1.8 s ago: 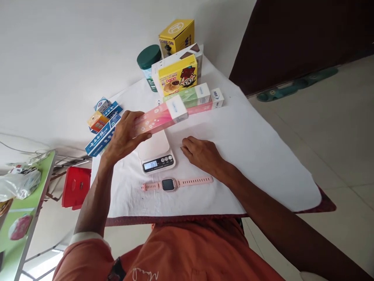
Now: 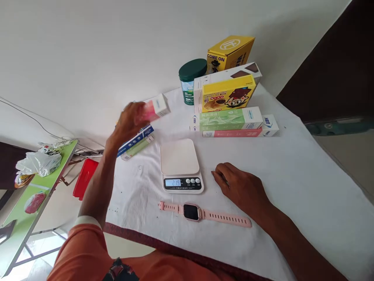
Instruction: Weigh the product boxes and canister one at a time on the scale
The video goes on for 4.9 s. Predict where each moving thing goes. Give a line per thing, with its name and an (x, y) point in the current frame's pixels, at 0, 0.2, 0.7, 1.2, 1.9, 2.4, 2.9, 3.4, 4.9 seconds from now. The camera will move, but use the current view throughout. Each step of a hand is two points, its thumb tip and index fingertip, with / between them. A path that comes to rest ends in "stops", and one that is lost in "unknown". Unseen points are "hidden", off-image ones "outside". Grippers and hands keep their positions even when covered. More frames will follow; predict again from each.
bright pink toothpaste box with white end: (147, 111) (129, 100) (134, 109) stops
light green toothpaste box: (230, 119) (230, 119) (230, 119) (230, 119) (231, 121) (231, 120) (178, 155) (182, 157) (127, 126)
left hand: (150, 122)/(147, 108) (130, 108)/(129, 98) (132, 113)/(131, 109) (208, 132)/(208, 115) (220, 133)/(215, 113) (215, 136)/(213, 115) (177, 165)/(172, 149) (177, 162)/(169, 127) (130, 134)/(124, 124)

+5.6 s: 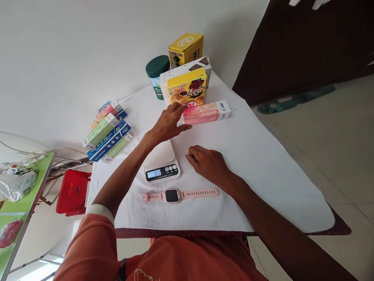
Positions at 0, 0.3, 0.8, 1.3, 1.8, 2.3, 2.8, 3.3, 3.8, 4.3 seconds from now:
pale pink toothpaste box with blue logo: (204, 113) (206, 114) (207, 106) (153, 147) (154, 148) (154, 148) (152, 144) (105, 137) (106, 133) (99, 139)
left hand: (191, 127)/(190, 110) (194, 128)/(193, 111) (191, 125)/(190, 105) (147, 158)/(146, 145) (140, 144)/(135, 133) (147, 150)/(141, 137) (153, 153)/(150, 140) (110, 141)/(101, 132) (118, 138)/(105, 123) (185, 94)/(176, 73)
right hand: (190, 153)/(191, 159) (190, 153)/(189, 158) (190, 153)/(189, 156) (189, 155)/(193, 160) (179, 135)/(182, 139) (178, 134)/(179, 137) (177, 134)/(179, 138) (176, 135)/(178, 138) (178, 133)/(179, 137) (179, 133)/(179, 136)

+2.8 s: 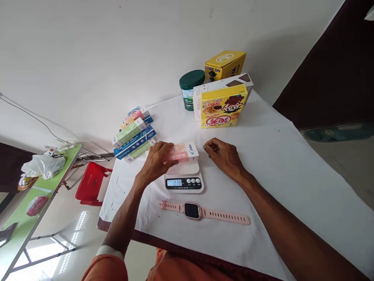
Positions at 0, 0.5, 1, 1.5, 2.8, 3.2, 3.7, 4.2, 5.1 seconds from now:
pale pink toothpaste box with blue logo: (178, 152) (133, 137) (135, 134) (131, 136) stops
yellow snack box: (223, 108) (223, 108) (223, 108) (224, 104) (170, 152) (170, 152) (163, 137) (138, 147) (135, 142)
left hand: (176, 161)/(175, 148) (135, 142)/(129, 132) (144, 140)/(135, 125) (220, 107)/(213, 86) (173, 158)/(164, 132) (138, 151)/(125, 129) (161, 143)/(155, 129) (135, 147)/(130, 138) (204, 116)/(200, 89)

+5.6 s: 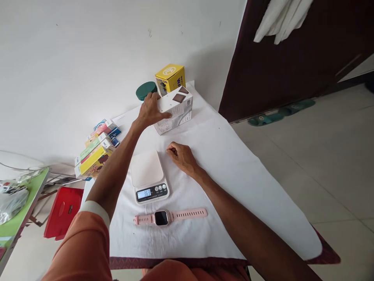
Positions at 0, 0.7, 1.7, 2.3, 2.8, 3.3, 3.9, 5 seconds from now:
white box with brown squares: (173, 110) (128, 161) (131, 162) (112, 107) (118, 122) (114, 124) stops
green lidded canister: (146, 93) (146, 93) (146, 93) (146, 93) (146, 93) (152, 100) (138, 122) (120, 169)
left hand: (170, 118)/(163, 101) (126, 173)/(113, 156) (137, 171)/(126, 142) (114, 105)/(95, 88) (124, 113)/(114, 110) (160, 96)/(148, 82) (145, 126)/(129, 99) (102, 179)/(72, 145)

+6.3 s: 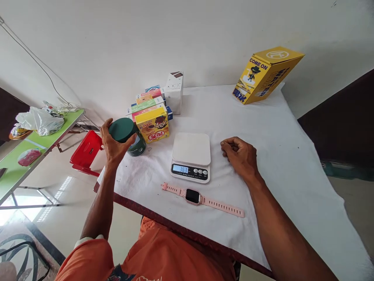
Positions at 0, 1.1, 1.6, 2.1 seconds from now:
yellow COME ON water box: (266, 75) hidden hidden (216, 123)
left hand: (135, 135)/(113, 119) (166, 151)/(167, 145) stops

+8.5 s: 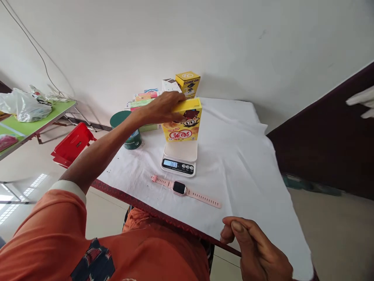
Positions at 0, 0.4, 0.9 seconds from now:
yellow snack box: (182, 121) (186, 131) (185, 130)
left hand: (183, 118)/(184, 110) (194, 129)/(195, 115) (160, 139)/(164, 125)

